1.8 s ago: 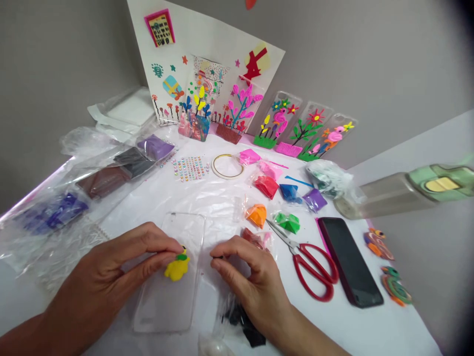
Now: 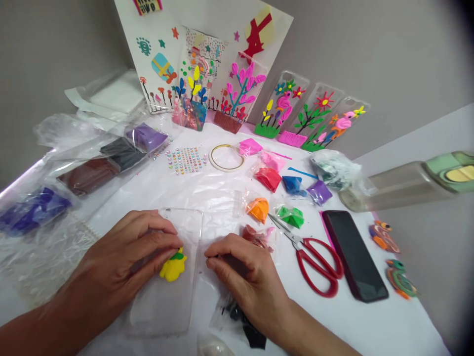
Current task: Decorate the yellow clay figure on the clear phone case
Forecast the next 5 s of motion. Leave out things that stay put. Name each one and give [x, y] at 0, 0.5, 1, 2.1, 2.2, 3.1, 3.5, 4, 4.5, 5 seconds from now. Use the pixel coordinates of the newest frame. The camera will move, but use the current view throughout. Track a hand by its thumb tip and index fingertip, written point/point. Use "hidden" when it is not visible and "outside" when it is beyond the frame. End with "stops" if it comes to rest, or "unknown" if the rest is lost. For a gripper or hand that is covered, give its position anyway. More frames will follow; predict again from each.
small bag of black clay: [245, 322] [245, 322] [245, 322] [245, 322] [245, 322] [245, 322] [246, 315] outside [266, 321] outside
left hand: [167, 251]/[184, 245] [169, 250]/[182, 245] [167, 250]/[185, 243] [154, 249]/[185, 251] [157, 250]/[184, 252] outside [201, 348]/[223, 334] [203, 341]/[200, 341] [164, 323]/[187, 302] [151, 262]/[157, 233]

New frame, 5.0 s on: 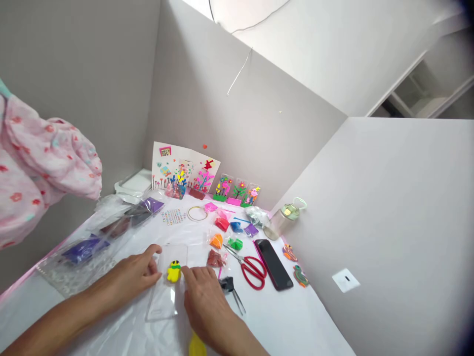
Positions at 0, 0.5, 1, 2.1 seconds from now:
clear phone case with yellow clay figure: [169, 280] [191, 258] [190, 266] [183, 271]
left hand: [161, 271]/[162, 256] [169, 254]/[166, 241] [166, 268]/[173, 268] [169, 269]/[180, 269]
right hand: [194, 297]/[180, 274] [197, 278]/[195, 260] [193, 286]/[192, 276] [181, 291]/[181, 285]

